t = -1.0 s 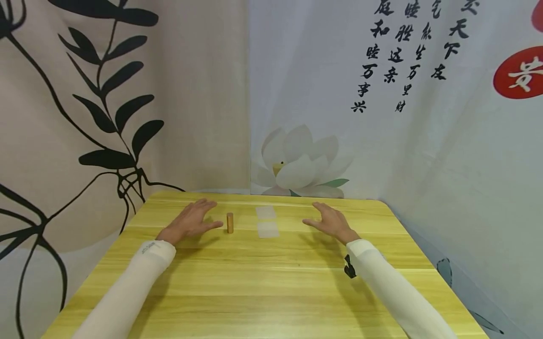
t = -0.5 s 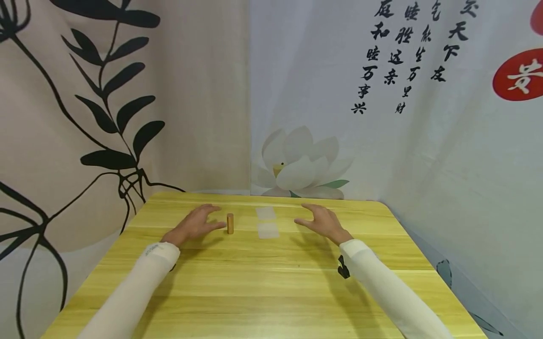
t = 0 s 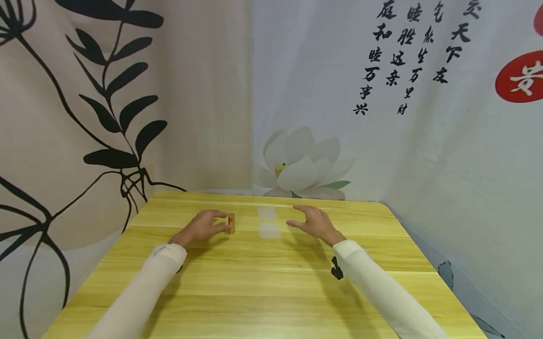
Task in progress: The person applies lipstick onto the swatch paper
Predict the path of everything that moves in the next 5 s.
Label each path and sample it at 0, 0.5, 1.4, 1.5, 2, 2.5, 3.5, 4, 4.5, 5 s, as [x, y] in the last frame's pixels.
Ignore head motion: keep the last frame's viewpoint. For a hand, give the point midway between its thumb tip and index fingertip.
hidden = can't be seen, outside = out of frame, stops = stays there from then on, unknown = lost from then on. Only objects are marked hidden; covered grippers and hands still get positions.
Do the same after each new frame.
gold lipstick tube with red tip: [232, 229] [232, 229] [233, 227] [234, 227] [235, 221] [245, 219] [256, 220] stops
orange-brown lipstick cap: [232, 218] [232, 218] [233, 219] [234, 219] [239, 215] [251, 213] [263, 218] stops
left hand: [225, 221] [228, 228] [230, 229] [230, 229] [235, 223] [245, 222] [258, 224] stops
right hand: [285, 215] [279, 216] [275, 219] [275, 219] [270, 217] [266, 216] [262, 218] stops

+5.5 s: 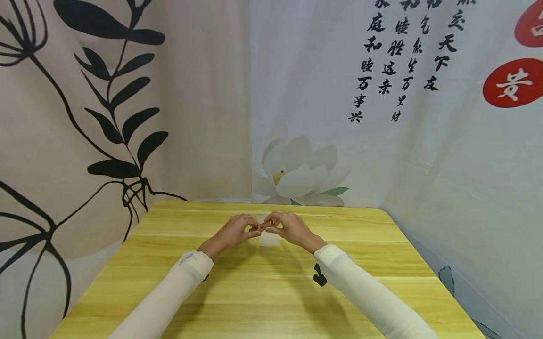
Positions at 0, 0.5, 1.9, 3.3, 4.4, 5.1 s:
orange-brown lipstick cap: [265, 225] [266, 224] [271, 224] [321, 221] [331, 234] [331, 236]
left hand: [255, 233] [256, 233] [253, 235] [244, 237] [245, 237] [253, 232]
right hand: [260, 226] [262, 226] [266, 225] [312, 222] [323, 236] [300, 224]

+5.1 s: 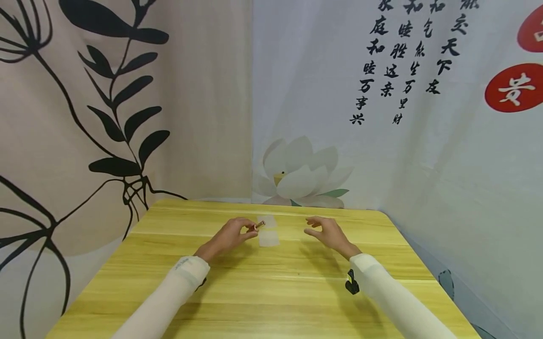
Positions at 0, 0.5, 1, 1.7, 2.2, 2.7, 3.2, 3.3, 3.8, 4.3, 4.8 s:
gold lipstick tube with red tip: [257, 226] [268, 221] [272, 221] [271, 222] [269, 220] [274, 220] stops
left hand: [253, 233] [266, 225] [270, 225] [270, 227] [268, 226] [271, 227] stops
right hand: [300, 225] [274, 217] [271, 220] [268, 222] [265, 218] [268, 222] [267, 221] [267, 222] stops

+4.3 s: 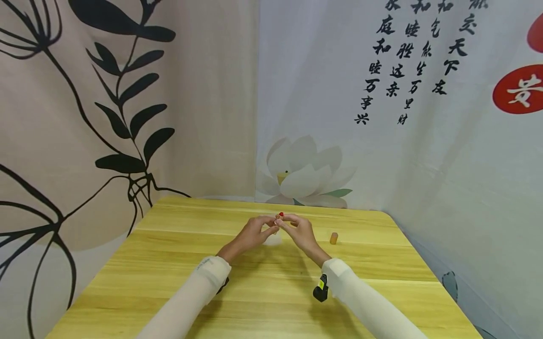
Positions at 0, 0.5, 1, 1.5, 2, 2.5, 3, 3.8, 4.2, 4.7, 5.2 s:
gold lipstick tube with red tip: [277, 219] [280, 219] [279, 215] [275, 212] [260, 207] [259, 212] [261, 213] [265, 214] [265, 215] [264, 217] [263, 221]
left hand: [275, 225] [276, 229] [274, 225] [270, 219] [253, 214] [252, 215] [254, 214] [258, 215] [257, 216] [257, 218] [256, 222]

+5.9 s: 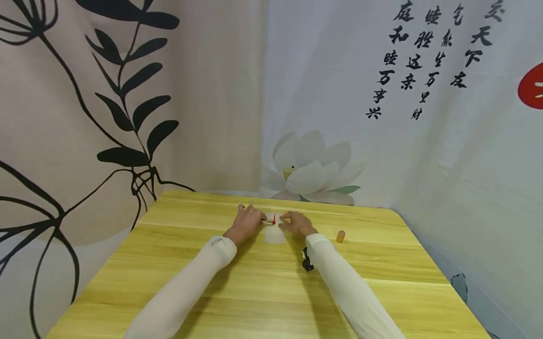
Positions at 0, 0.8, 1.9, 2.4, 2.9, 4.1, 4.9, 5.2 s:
right hand: [275, 222] [275, 222] [275, 219] [279, 223] [280, 231] stops

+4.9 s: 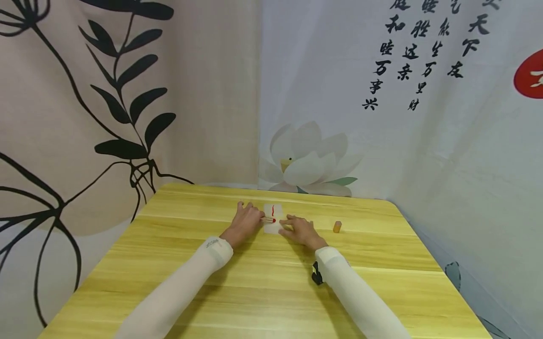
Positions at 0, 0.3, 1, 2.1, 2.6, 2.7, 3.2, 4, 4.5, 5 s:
gold lipstick tube with red tip: [267, 219] [268, 223] [266, 228] [265, 230] [262, 219] [261, 217] [259, 214] [264, 209] stops
right hand: [275, 226] [275, 226] [275, 226] [276, 226] [275, 227] [275, 227] [274, 224] [259, 212] stops

